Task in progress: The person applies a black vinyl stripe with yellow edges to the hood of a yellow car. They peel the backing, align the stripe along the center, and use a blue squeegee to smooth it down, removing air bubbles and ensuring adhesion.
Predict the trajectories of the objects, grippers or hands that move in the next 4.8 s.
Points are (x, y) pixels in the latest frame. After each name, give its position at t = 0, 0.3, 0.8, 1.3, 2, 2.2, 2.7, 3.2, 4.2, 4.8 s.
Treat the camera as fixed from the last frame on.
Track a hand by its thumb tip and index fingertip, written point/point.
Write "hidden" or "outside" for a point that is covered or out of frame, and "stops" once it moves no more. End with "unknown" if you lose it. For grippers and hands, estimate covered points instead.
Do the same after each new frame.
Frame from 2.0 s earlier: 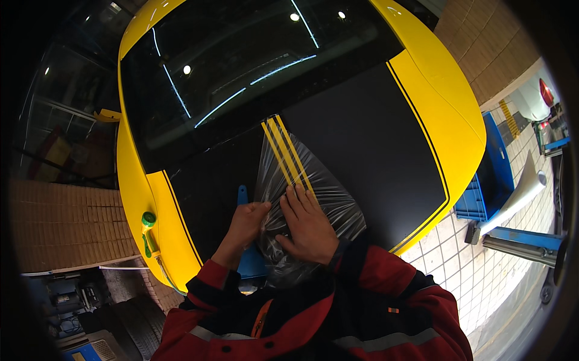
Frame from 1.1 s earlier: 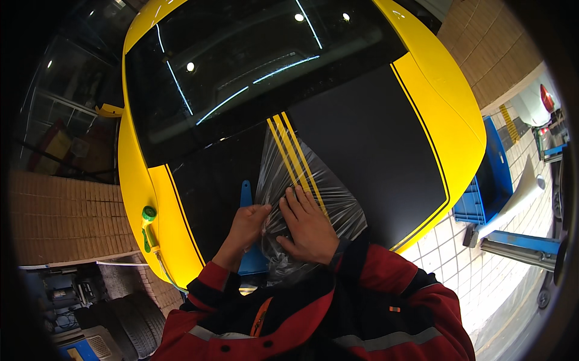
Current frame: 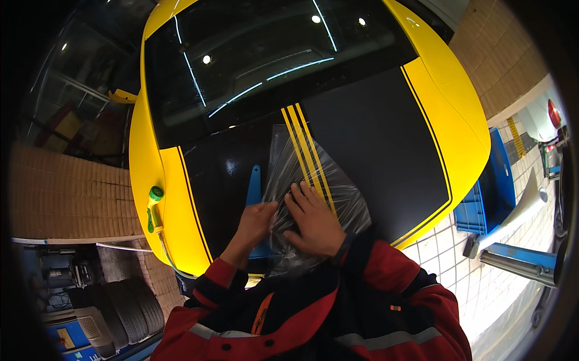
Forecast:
clear plastic transfer film: (315, 199) (315, 201) (339, 206) (350, 199) (362, 199) (362, 203) (358, 218) (358, 230) (348, 247) (355, 254)
left hand: (275, 202)/(275, 216) (278, 201)/(280, 214) (372, 192)/(360, 166) (338, 223)/(337, 194) (316, 224)/(308, 207) (319, 231)/(309, 209) stops

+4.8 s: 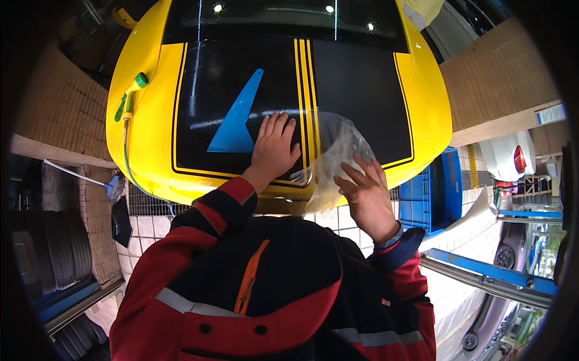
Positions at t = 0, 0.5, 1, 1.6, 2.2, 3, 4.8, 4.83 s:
clear plastic transfer film: (333, 162) (340, 173) (343, 189) (344, 205) (345, 217) (337, 230) (329, 232) (329, 232)
left hand: (296, 144)/(292, 120) (291, 143)/(289, 119) (316, 167)/(320, 147) (319, 190)/(325, 177) (320, 211)/(325, 198) (317, 235)/(322, 223) (317, 251)/(322, 238) (317, 251)/(321, 238)
right hand: (345, 190)/(337, 179) (344, 218)/(338, 205) (343, 240)/(338, 229) (343, 262)/(339, 252) (344, 276)/(340, 267) (340, 289)/(336, 282) (336, 285)/(331, 280) (335, 285)/(331, 280)

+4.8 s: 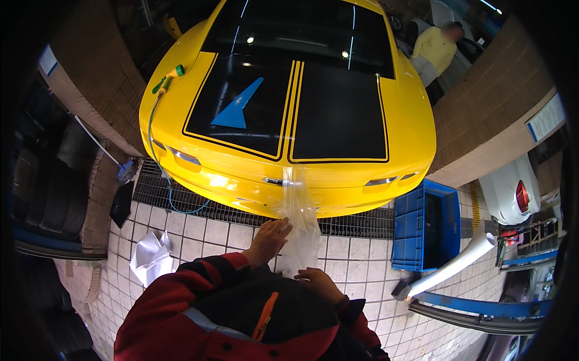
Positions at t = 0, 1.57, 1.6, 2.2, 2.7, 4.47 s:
clear plastic transfer film: (299, 224) (299, 231) (299, 232) (289, 248) (270, 245) (102, 185)
left hand: (286, 242)/(291, 227) (282, 249)/(289, 233) (282, 250)/(289, 233) (276, 262)/(275, 256) (283, 250)/(268, 227) (117, 189)/(118, 193)
right hand: (299, 282)/(296, 277) (295, 283)/(293, 280) (295, 284)/(293, 280) (297, 287)/(297, 286) (309, 261)/(304, 261) (217, 269)/(228, 260)

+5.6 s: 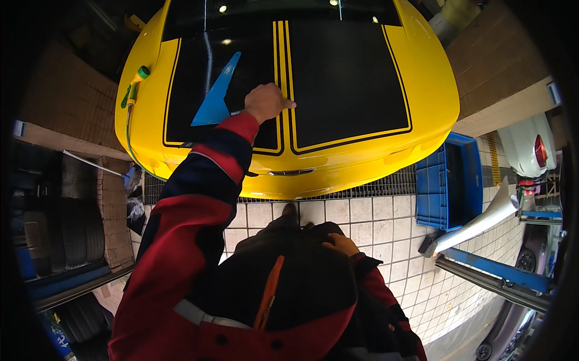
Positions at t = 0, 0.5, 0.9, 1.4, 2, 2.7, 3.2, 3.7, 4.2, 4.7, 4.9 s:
left hand: (295, 103)/(277, 107) (289, 119)/(273, 124) (285, 127)/(271, 136) (284, 137)/(272, 145) (282, 150)/(273, 152) (284, 174)/(290, 144) (284, 174)/(287, 144) (294, 188)/(290, 157) (292, 170)/(287, 139) (294, 182)/(287, 150) (304, 204)/(298, 173)
right hand: (322, 242)/(328, 234) (335, 232)/(339, 222) (339, 239)/(341, 230) (341, 242)/(343, 232) (338, 241)/(341, 232) (337, 243)/(341, 234) (343, 240)/(345, 234) stops

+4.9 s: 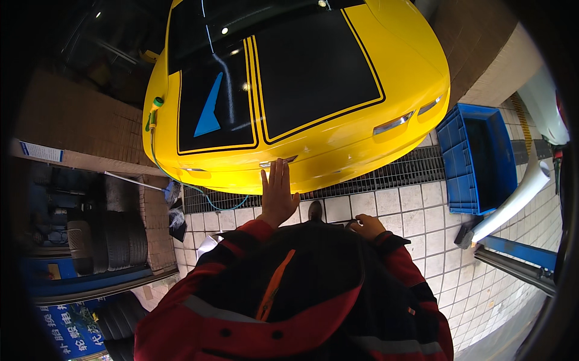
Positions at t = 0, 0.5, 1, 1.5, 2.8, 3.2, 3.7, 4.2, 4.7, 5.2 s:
left hand: (296, 192)/(285, 162) (304, 227)/(296, 233) (297, 230)/(293, 235) (304, 225)/(302, 230) (344, 276)/(340, 283) (343, 279)/(339, 287) (330, 144)/(339, 160) (324, 139)/(347, 153) (321, 131)/(345, 146) (366, 196)/(366, 191)
right hand: (350, 226)/(356, 220) (359, 233)/(360, 231) (309, 137)/(308, 111) (284, 137)/(265, 109) (373, 211)/(372, 199) (381, 211)/(384, 206) (458, 109)/(459, 110) (460, 111)/(473, 105) (451, 99)/(459, 92) (447, 84)/(455, 82)

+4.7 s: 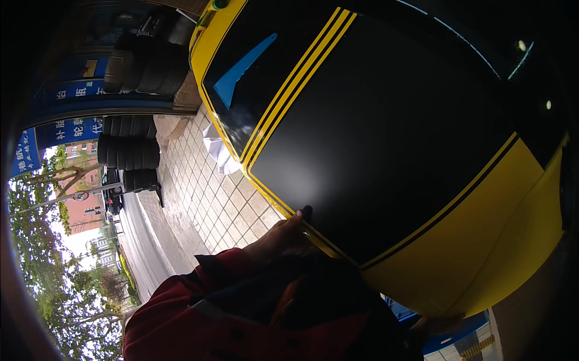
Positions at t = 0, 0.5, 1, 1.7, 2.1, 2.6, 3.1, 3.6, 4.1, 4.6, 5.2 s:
left hand: (298, 210)/(314, 229) (298, 257)/(310, 249) (302, 218)/(276, 193) (289, 178)/(255, 169) (291, 194)/(268, 178) (286, 178)/(259, 170) (278, 173)/(267, 175) (254, 167)/(252, 170) (251, 163)/(258, 170) (244, 168)/(255, 166) (247, 165)/(250, 166)
right hand: (448, 302)/(462, 308) (466, 294)/(474, 299) (469, 295)/(471, 299) (467, 291)/(473, 294) (466, 289)/(472, 293) (466, 288)/(472, 292) (466, 287)/(472, 290) (466, 290)/(471, 293) (465, 288)/(470, 293) (465, 286)/(471, 290) (458, 299)/(466, 303)

